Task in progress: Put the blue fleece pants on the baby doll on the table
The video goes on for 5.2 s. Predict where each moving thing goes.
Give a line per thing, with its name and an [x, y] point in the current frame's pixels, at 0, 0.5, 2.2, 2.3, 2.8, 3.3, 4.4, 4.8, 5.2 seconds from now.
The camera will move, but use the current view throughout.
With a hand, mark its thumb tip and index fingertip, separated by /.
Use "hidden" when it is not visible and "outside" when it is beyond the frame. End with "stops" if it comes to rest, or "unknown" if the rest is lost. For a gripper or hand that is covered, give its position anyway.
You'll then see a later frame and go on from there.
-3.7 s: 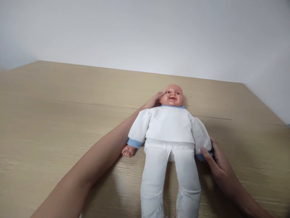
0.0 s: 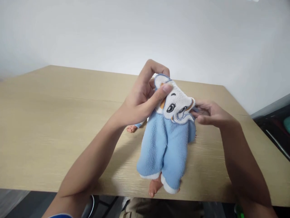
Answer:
blue fleece pants: [168, 133] [176, 126] [178, 123] [180, 123] [174, 164] [165, 164] [159, 162] [159, 162] [159, 159]
left hand: [177, 88]/[169, 84] [169, 114]/[167, 109] [160, 133]/[149, 127] [162, 132]/[151, 127] [169, 174]/[164, 156] [156, 166]/[156, 156] [151, 169]/[152, 162] [148, 167]/[149, 157] [143, 163]/[148, 154]
right hand: [194, 122]/[179, 109] [186, 118]/[177, 108] [194, 148]/[170, 122] [192, 143]/[170, 118] [172, 170]/[169, 163] [165, 165]/[166, 161] [162, 166]/[162, 156] [163, 167]/[162, 151] [162, 160]/[159, 146]

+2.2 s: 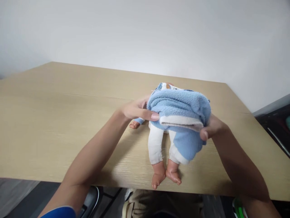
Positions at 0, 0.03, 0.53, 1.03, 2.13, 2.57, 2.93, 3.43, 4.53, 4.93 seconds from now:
blue fleece pants: [180, 118] [181, 118] [175, 158] [166, 159] [160, 157] [160, 157] [160, 154] [161, 154] [163, 138] [165, 139]
left hand: [162, 128]/[151, 122] [165, 126]/[153, 123] [171, 167]/[166, 150] [157, 160]/[157, 152] [153, 164]/[154, 157] [149, 161]/[151, 152] [145, 157]/[150, 149] [147, 157]/[150, 148] [149, 138]/[148, 134] [148, 142]/[148, 130]
right hand: [195, 142]/[171, 117] [193, 138]/[171, 114] [173, 163]/[170, 158] [166, 160]/[167, 156] [163, 160]/[163, 152] [164, 161]/[163, 147] [163, 155]/[160, 141] [164, 156]/[162, 140] [162, 150]/[160, 128] [172, 146]/[167, 125]

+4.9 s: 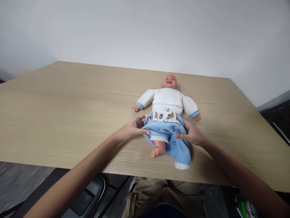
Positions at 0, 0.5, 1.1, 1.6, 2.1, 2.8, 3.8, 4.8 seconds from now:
blue fleece pants: [167, 131] [171, 132] [175, 139] [173, 138] [174, 139] [172, 131] [170, 145] [175, 142]
left hand: [151, 133]/[150, 123] [160, 117]/[160, 110] [180, 135]/[182, 129] [173, 142]/[176, 138] [168, 150]/[167, 143] [169, 142]/[174, 136] [166, 143]/[172, 129] [171, 146]/[178, 131]
right hand: [174, 137]/[169, 119] [185, 124]/[177, 120] [182, 142]/[183, 139] [187, 147]/[181, 143] [193, 157]/[181, 152] [180, 133]/[176, 126] [176, 152]/[174, 144] [179, 152]/[184, 139]

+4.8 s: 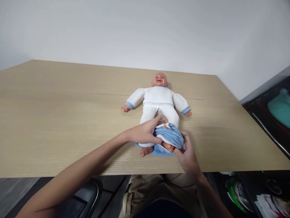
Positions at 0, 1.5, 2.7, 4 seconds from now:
blue fleece pants: [166, 138] [159, 129] [156, 123] [156, 120]
left hand: [161, 142]/[168, 127] [146, 123]/[150, 118] [144, 110]/[141, 110] [143, 104]/[144, 107]
right hand: [171, 147]/[175, 135] [170, 117]/[169, 118] [169, 109]/[170, 111] [168, 103]/[166, 104]

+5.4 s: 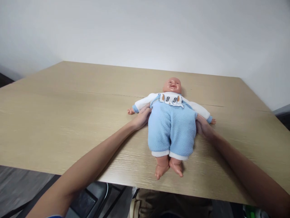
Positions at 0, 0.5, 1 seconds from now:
left hand: [155, 109]/[155, 109] [153, 111]/[152, 110] [158, 104]/[156, 107]

